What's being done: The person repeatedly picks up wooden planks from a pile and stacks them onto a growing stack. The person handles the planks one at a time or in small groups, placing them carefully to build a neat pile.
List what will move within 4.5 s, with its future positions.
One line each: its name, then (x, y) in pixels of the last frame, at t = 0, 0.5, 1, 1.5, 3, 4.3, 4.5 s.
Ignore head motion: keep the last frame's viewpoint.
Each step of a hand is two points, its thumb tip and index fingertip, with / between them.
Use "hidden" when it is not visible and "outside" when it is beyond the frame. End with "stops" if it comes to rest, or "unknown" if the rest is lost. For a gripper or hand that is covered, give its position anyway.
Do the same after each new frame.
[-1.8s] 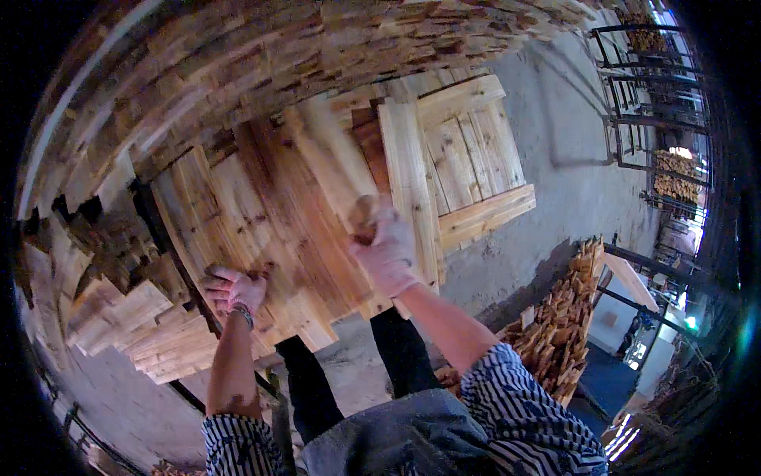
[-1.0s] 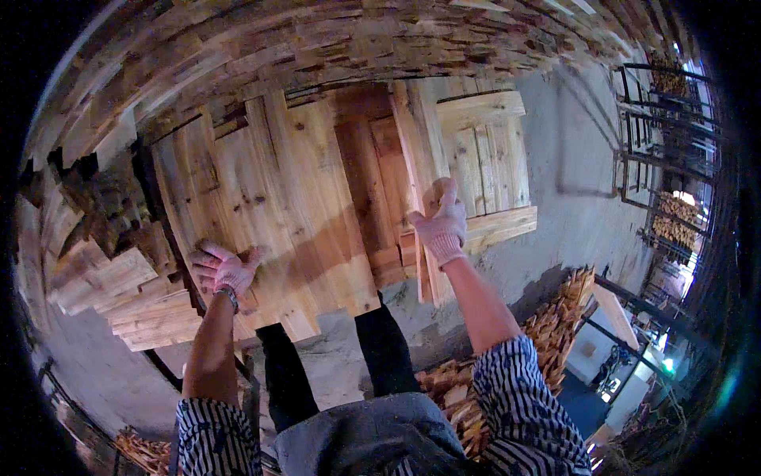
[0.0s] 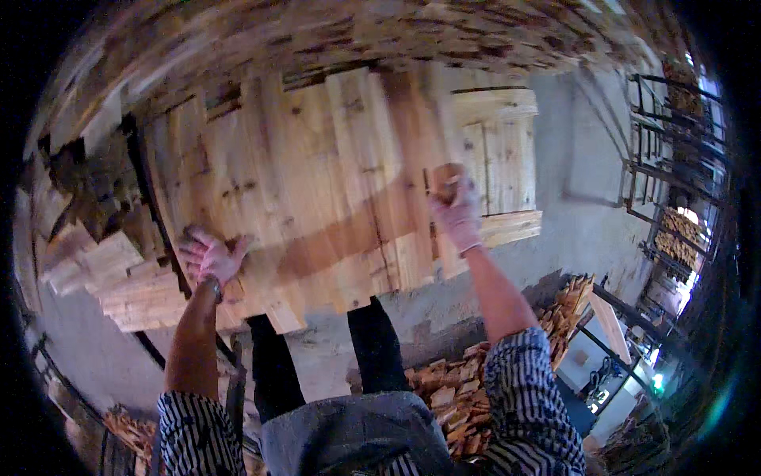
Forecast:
light wooden plank: (435, 167) (423, 165) (428, 183) (428, 183) (428, 183) hidden hidden
thick bundle of wooden planks: (143, 303) (143, 303) (143, 303) (141, 312) (231, 384) (294, 214) (288, 218)
reddish wooden plank: hidden hidden hidden hidden hidden (445, 171) (428, 173)
left hand: (247, 243)/(195, 231) (257, 234)/(199, 221) (175, 330)/(181, 329) (158, 335)/(166, 322) (275, 419)/(267, 400) (311, 217)/(262, 208) (299, 226)/(259, 213)
right hand: (431, 197)/(460, 167) (404, 204)/(415, 174) (178, 272)/(189, 263) (210, 328)/(206, 311) (280, 420)/(292, 378) (473, 194)/(481, 176) (463, 189)/(477, 165)

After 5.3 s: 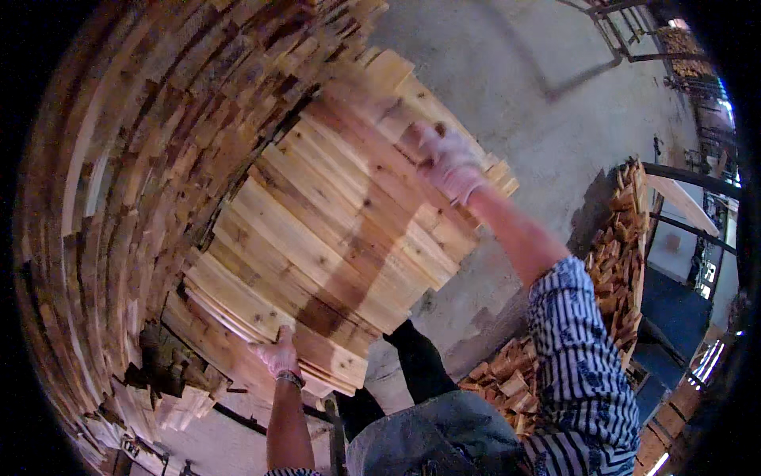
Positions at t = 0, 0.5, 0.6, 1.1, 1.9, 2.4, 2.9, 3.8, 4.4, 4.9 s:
thick bundle of wooden planks: (274, 324) (308, 283) (323, 280) (309, 262) (314, 263) (306, 269) hidden hidden hidden hidden
wide tan wooden plank: hidden hidden hidden hidden hidden hidden (279, 353) (346, 411) (321, 403) (196, 364)
knotty wooden plank: hidden hidden hidden hidden (332, 246) (339, 243) (470, 278) (436, 279) (469, 247) (392, 242)
left hand: (282, 331)/(250, 337) (315, 309)/(302, 304) (327, 299)/(317, 289) (311, 271)/(288, 269) (319, 275)/(286, 273) (321, 265)/(307, 264) (329, 325)/(326, 312) (334, 416)/(336, 409) (322, 399)/(321, 392) (241, 301)/(220, 272)
right hand: (423, 166)/(418, 130) (332, 336)/(321, 272) (338, 320)/(345, 262) (357, 289)/(361, 244) (446, 156)/(444, 131) (341, 266)/(342, 236) (466, 271)/(460, 267) (454, 275)/(453, 261) (466, 235)/(481, 206) (434, 253)/(421, 215)

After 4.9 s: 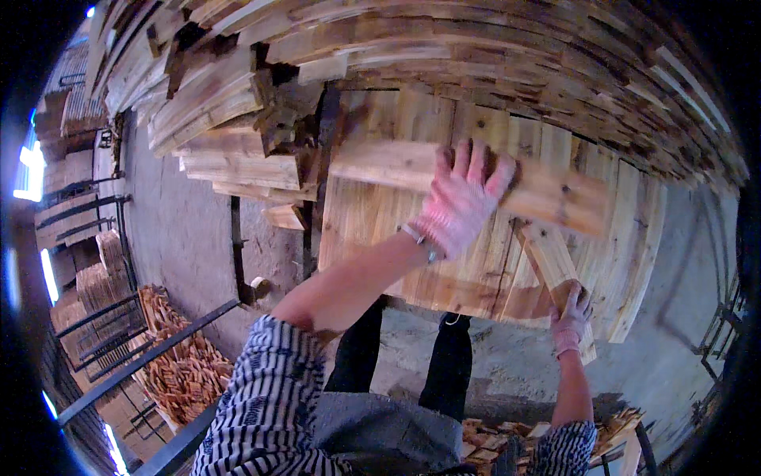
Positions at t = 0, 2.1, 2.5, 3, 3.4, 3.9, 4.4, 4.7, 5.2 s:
wide tan wooden plank: (470, 181) (412, 125) stops
knotty wooden plank: (559, 280) (607, 175) stops
orange-tan wooden plank: hidden hidden (249, 183) (235, 211) (211, 206) (236, 275) (263, 312) (318, 264) (385, 290)
streaked wooden plank: hidden hidden hidden (216, 181) (217, 182) (228, 248) (256, 289) (425, 278) (483, 232)
left hand: (478, 186)/(499, 152) (424, 300)/(423, 275) (334, 335)/(334, 320) (257, 232)/(278, 222) (205, 213)/(231, 201) (245, 246)/(269, 239) (276, 310)/(292, 297) (343, 338)/(318, 279) (429, 302)/(443, 284)
right hand: (554, 313)/(579, 285) (409, 270)/(407, 208) (316, 193)/(306, 139) (311, 235)/(310, 181) (262, 238)/(296, 217) (298, 368)/(311, 319) (287, 337)/(298, 294) (484, 324)/(479, 289) (517, 286)/(534, 243)

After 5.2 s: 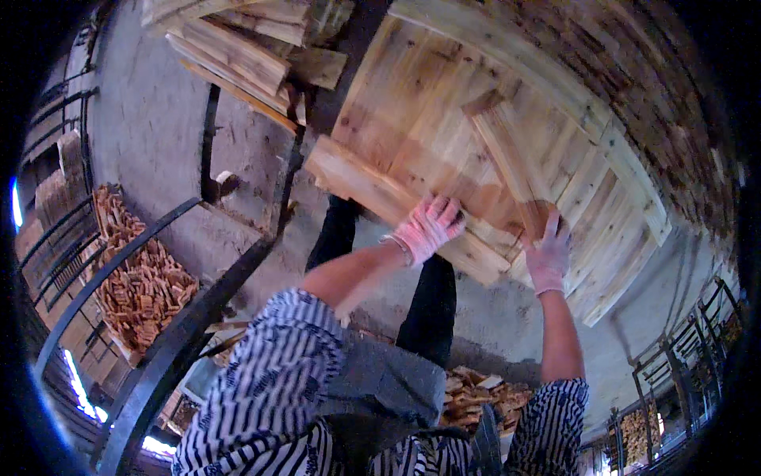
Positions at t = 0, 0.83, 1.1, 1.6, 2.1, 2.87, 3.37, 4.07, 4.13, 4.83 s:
orange-tan wooden plank: (404, 208) (426, 220) (432, 218) (421, 213) (393, 198) stops
streaked wooden plank: (521, 178) (550, 228) (574, 269) (557, 279) (573, 285) stops
small bundle of wooden planks: hidden hidden hidden hidden (211, 67) (207, 50) (200, 68) (200, 63) (203, 58) (164, 64)
left hand: (441, 232)/(460, 217) (416, 232)/(437, 195) (419, 236)/(443, 196) (430, 225)/(443, 199) (441, 219)/(445, 202) (198, 65)/(232, 54) (201, 66)/(227, 67) (212, 67)/(232, 71) (211, 65)/(232, 68) (174, 80)/(209, 67)
right hand: (526, 241)/(558, 208) (553, 265)/(577, 229) (576, 301)/(594, 270) (563, 296)/(581, 268) (424, 228)/(440, 193) (307, 101)/(327, 106) outside outside outside (203, 20)/outside

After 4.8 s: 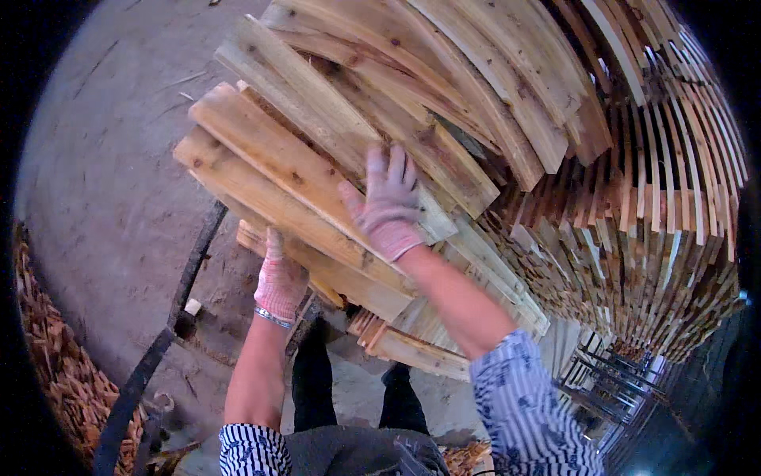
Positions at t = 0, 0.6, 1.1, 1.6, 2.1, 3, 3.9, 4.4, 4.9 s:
small bundle of wooden planks: (291, 214) (299, 215) (323, 293) (427, 347) (474, 314) (423, 284) (410, 282) (405, 277) (401, 273)
narrow pale wooden plank: (321, 119) (290, 131) (282, 221) (479, 331) (501, 344) stops
wide yellowish wooden plank: hidden hidden hidden hidden hidden (442, 312) (431, 297) (438, 301) (449, 305)
left hand: (272, 230)/(290, 220) (314, 225)/(280, 216) (303, 301)/(287, 281) (423, 401)/(404, 366) (467, 329)/(454, 308) (410, 307)/(408, 278) (404, 292)/(390, 261) (403, 290)/(379, 259) (404, 290)/(382, 266)
right hand: (346, 185)/(381, 144) (341, 199)/(359, 160) (325, 301)/(334, 237) (455, 400)/(452, 366) (482, 362)/(498, 353) (446, 326)/(472, 320) (435, 314)/(456, 304) (456, 312)/(477, 304) (451, 325)/(475, 311)

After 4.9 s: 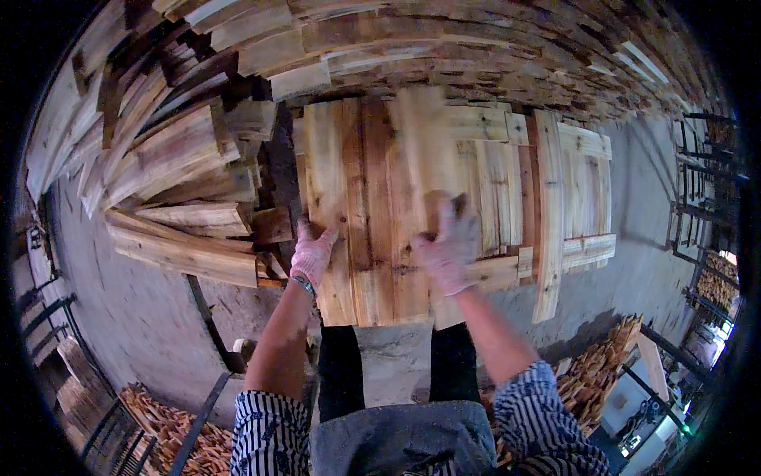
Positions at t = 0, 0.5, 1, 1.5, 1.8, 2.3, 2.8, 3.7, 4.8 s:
small bundle of wooden planks: (329, 212) (326, 209) (341, 197) stops
narrow pale wooden plank: (549, 214) (549, 214) (561, 222) (474, 250) (371, 235) (387, 328) stops
wide yellowish wooden plank: (430, 202) (434, 206) (448, 196) (448, 196) (448, 196) hidden hidden hidden hidden
bundle of brown wooden planks: hidden (185, 247) (185, 247) (185, 247) (185, 247) (180, 244) (179, 261) (341, 345) (345, 253)
left hand: (333, 231)/(304, 220) (320, 229)/(320, 215) (338, 219)/(317, 211) (341, 263)/(306, 246) (235, 298)/(221, 295) (219, 257)/(206, 245) (202, 278)/(214, 276) (352, 415)/(357, 376) (394, 245)/(329, 219)
right hand: (420, 236)/(445, 195) (416, 212)/(443, 184) (539, 240)/(563, 215) (469, 292)/(502, 252) (375, 273)/(390, 236) (179, 238)/(189, 184) (202, 274)/(190, 236) (406, 387)/(410, 337) (500, 226)/(532, 195)

